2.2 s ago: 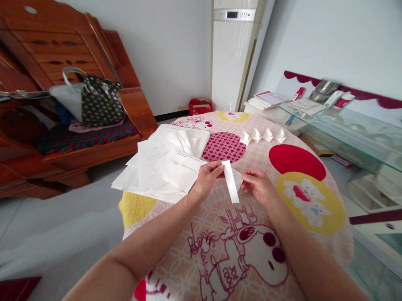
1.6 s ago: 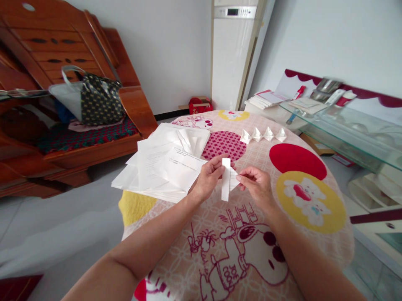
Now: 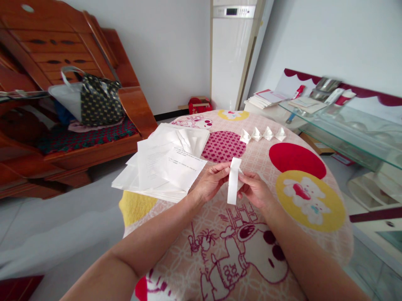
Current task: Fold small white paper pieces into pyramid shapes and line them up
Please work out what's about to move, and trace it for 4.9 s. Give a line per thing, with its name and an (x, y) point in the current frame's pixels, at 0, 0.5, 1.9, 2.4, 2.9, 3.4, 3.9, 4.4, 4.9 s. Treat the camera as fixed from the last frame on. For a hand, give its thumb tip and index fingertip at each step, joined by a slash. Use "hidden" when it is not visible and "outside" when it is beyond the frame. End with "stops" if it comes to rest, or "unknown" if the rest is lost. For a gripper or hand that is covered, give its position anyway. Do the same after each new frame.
small folded white paper: (234, 180) (233, 180) (231, 175) (236, 188) (236, 188) (237, 184) (238, 186) (238, 190) (235, 191)
left hand: (233, 170)/(236, 167) (233, 169)/(235, 163) (229, 166)/(228, 173) (238, 180)/(233, 185) (239, 188)/(236, 184) (242, 184)/(235, 175) (239, 185)/(236, 187) (237, 186)/(233, 189) (239, 178)/(234, 184)
right hand: (236, 175)/(233, 181) (236, 175)/(235, 182) (244, 174)/(238, 179) (239, 181)/(240, 180) (240, 181)/(240, 183) (241, 176)/(241, 180) (239, 180)/(243, 185) (240, 182)/(247, 189) (239, 182)/(241, 187)

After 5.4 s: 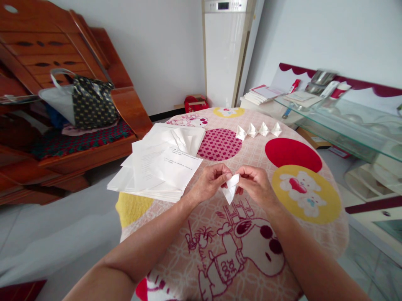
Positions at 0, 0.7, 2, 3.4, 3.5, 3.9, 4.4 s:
small folded white paper: (231, 188) (230, 189) (231, 189) (229, 188) (229, 188) (230, 189) (236, 172)
left hand: (234, 175)/(228, 180) (235, 176)/(225, 186) (236, 181)/(229, 187) (233, 178)/(226, 184) (234, 179)/(226, 184) (233, 178)/(227, 182) (221, 170)/(226, 176)
right hand: (232, 179)/(234, 184) (234, 181)/(236, 184) (234, 180)/(236, 180) (234, 174)/(236, 182) (233, 175)/(235, 182) (232, 176)/(236, 185) (250, 160)/(250, 167)

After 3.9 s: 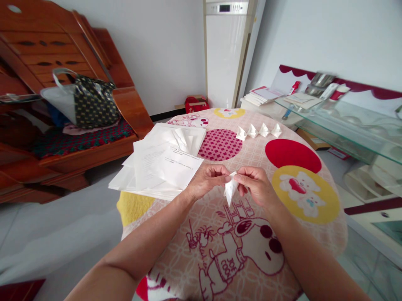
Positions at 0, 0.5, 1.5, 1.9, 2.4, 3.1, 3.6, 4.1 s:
small folded white paper: (231, 188) (236, 172) (230, 178) (231, 179) (233, 181) (234, 181) (232, 184) (235, 181)
left hand: (234, 178)/(228, 182) (222, 170)/(227, 176) (233, 173)/(230, 172) (237, 181)/(231, 172) (233, 178)/(230, 179) (231, 177)/(231, 181) (232, 173)/(227, 180) (232, 174)/(227, 183)
right hand: (233, 176)/(237, 185) (250, 161)/(250, 167) (235, 174)/(234, 172) (237, 172)/(235, 176) (234, 174)/(236, 178) (234, 174)/(237, 180) (235, 177)/(236, 180) (238, 174)/(238, 176)

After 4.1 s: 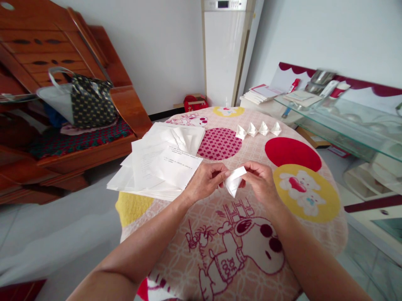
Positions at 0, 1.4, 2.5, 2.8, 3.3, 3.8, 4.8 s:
small folded white paper: (234, 181) (234, 181) (230, 180) (232, 179) (228, 176) (223, 172) (227, 166)
left hand: (232, 173)/(226, 182) (232, 174)/(226, 184) (233, 171)/(225, 182) (233, 172)/(226, 179) (215, 155)/(215, 155) (212, 153)/(223, 156) (216, 158)/(212, 162)
right hand: (238, 173)/(238, 176) (240, 169)/(241, 177) (235, 170)/(234, 179) (238, 167)/(239, 176) (232, 182)/(235, 185) (231, 186)/(228, 185) (246, 163)/(240, 158)

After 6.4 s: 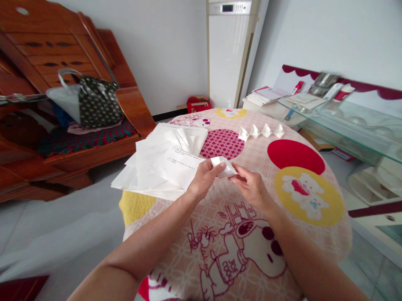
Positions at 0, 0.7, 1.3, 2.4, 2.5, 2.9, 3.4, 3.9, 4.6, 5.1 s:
small folded white paper: (223, 166) (226, 169) (229, 167) (232, 169) (232, 169) (229, 168) (229, 170) (230, 173) (227, 175) (228, 180)
left hand: (228, 163)/(227, 168) (229, 165)/(228, 171) (230, 168)/(229, 174) (231, 168)/(224, 173) (231, 168)/(224, 172) (228, 168)/(223, 171) (230, 170)/(224, 173) (230, 171)/(224, 172) (229, 168)/(221, 171) (234, 173)/(226, 178)
right hand: (231, 179)/(227, 164) (231, 183)/(224, 175) (234, 176)/(229, 168) (236, 173)/(237, 182) (236, 173)/(237, 181) (238, 175)/(237, 172) (238, 175)/(245, 175) (237, 173)/(237, 178) (235, 178)/(235, 180) (234, 177)/(235, 175)

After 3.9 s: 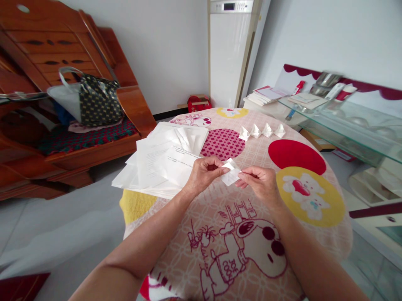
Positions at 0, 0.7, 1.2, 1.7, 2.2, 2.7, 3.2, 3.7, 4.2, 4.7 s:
small folded white paper: (231, 172) (228, 174) (229, 180) (231, 184) (232, 185) (236, 177) (237, 176) (236, 187) (228, 175) (229, 177)
left hand: (231, 170)/(225, 171) (230, 168)/(222, 170) (235, 173)/(226, 177) (237, 176)/(227, 179) (235, 175)/(229, 170) (226, 162)/(231, 171) (235, 172)/(228, 178) (238, 178)/(235, 176) (227, 164)/(222, 169) (230, 167)/(225, 171)

